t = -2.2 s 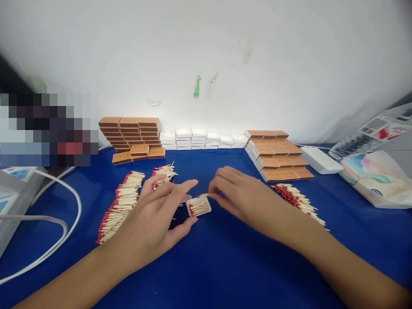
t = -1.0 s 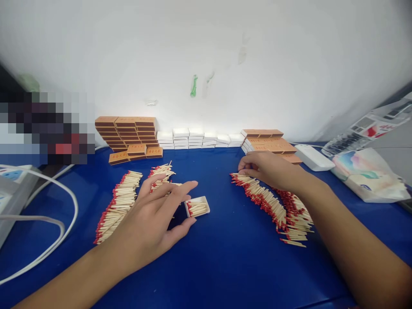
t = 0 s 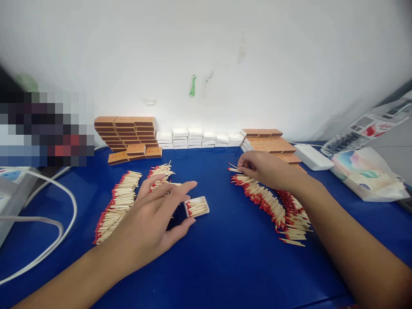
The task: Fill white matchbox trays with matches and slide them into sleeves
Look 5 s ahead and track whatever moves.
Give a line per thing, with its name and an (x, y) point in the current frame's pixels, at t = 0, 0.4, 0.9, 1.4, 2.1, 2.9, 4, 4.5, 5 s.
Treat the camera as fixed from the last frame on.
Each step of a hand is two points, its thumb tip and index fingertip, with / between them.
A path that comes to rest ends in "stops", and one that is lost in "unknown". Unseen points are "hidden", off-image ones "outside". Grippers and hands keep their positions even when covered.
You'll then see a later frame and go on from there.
small bunch of red-tipped matches: (235, 168) (234, 169) (235, 168) (234, 168) (200, 205) (199, 206) (197, 207) stops
right hand: (240, 169)/(243, 173) (241, 169)/(244, 173) (244, 166)/(242, 171) (240, 166)/(242, 171) (213, 198)/(215, 206) (210, 202)/(213, 205) (204, 210)/(206, 215) (201, 209)/(203, 212) (204, 207)/(205, 210)

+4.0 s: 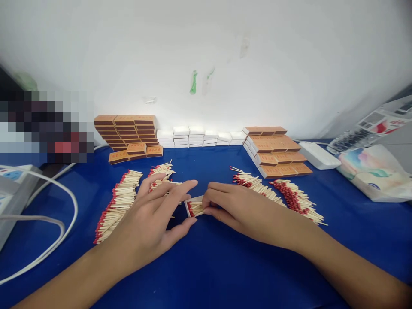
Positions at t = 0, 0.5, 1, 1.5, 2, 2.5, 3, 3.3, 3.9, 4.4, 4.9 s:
small bunch of red-tipped matches: (237, 169) (237, 169) (237, 169) (237, 169) (237, 169) (236, 170) (234, 169) (234, 167) (229, 161) (198, 203) (198, 203)
right hand: (205, 209)/(208, 215) (203, 209)/(204, 212) (206, 206)/(206, 210) (203, 205)/(204, 209) (211, 191)/(210, 195) (233, 167)/(240, 172) (233, 166)/(237, 169) (235, 164)/(238, 168) (233, 157)/(234, 163) (210, 192)/(210, 198) (209, 195)/(207, 200)

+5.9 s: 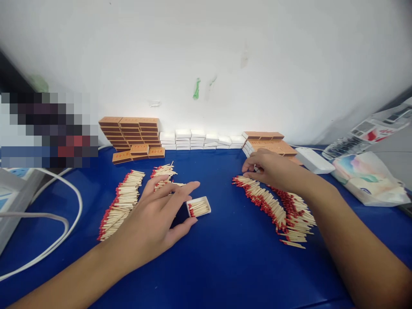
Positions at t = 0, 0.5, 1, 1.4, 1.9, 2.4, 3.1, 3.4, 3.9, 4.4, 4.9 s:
small bunch of red-tipped matches: hidden (234, 173) (231, 174) (232, 173) (230, 173) (228, 173) (199, 205) hidden hidden hidden hidden
right hand: (243, 173)/(246, 176) (239, 171)/(245, 177) (237, 172)/(241, 176) (243, 172)/(247, 177) (236, 171)/(240, 177) (233, 171)/(236, 176) (226, 176)/(225, 180) (243, 172)/(245, 175) (241, 175)/(245, 179) (237, 175)/(242, 179) (238, 171)/(242, 175)

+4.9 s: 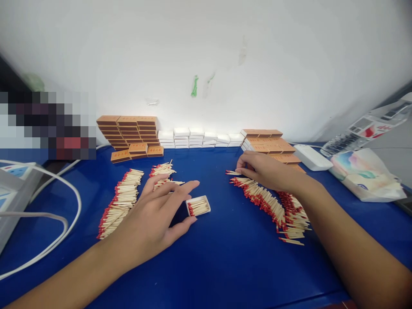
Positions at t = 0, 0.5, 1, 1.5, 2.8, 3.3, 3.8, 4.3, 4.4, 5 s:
small bunch of red-tipped matches: (233, 173) (231, 173) (231, 173) (231, 175) (197, 204) (199, 205) hidden hidden hidden hidden
pair of red-tipped matches: hidden hidden (229, 169) (229, 169) (229, 169) (229, 169) (225, 172) (199, 205) stops
right hand: (237, 169)/(241, 173) (235, 172)/(238, 174) (234, 170)/(240, 174) (236, 172)/(238, 176) (201, 205)/(205, 211) (236, 165)/(228, 163) (229, 171)/(232, 177) (207, 193)/(210, 199) (204, 199)/(209, 202) (208, 203)/(208, 207)

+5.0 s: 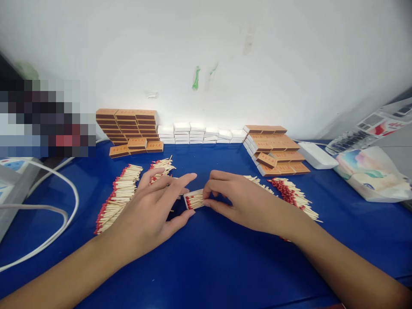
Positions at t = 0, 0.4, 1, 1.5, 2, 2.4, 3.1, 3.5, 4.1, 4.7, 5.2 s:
right hand: (208, 200)/(207, 204) (210, 193)/(209, 195) (209, 190)/(207, 196) (204, 195)/(203, 198) (201, 199)/(199, 205) (246, 165)/(244, 170) (243, 174)/(243, 177) (237, 171)/(242, 174) (239, 167)/(244, 171) (240, 168)/(243, 172) (239, 169)/(239, 171)

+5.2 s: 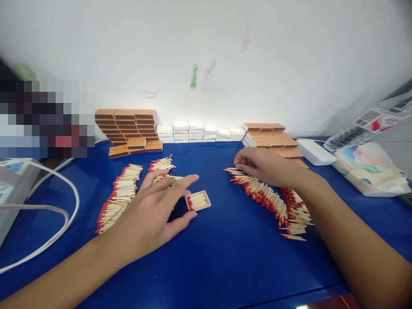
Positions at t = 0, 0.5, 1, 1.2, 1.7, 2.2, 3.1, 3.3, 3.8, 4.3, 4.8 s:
small bunch of red-tipped matches: (232, 169) (231, 169) (229, 169) (227, 168) (198, 197) (196, 199) (199, 200) hidden hidden hidden hidden
right hand: (238, 167)/(239, 169) (239, 170)/(241, 173) (233, 167)/(237, 171) (230, 167)/(235, 171) (207, 197)/(210, 201) (205, 198)/(205, 204) (237, 164)/(238, 168) (236, 169)/(238, 172) (239, 171)/(242, 173) (230, 170)/(235, 174) (226, 169)/(233, 172)

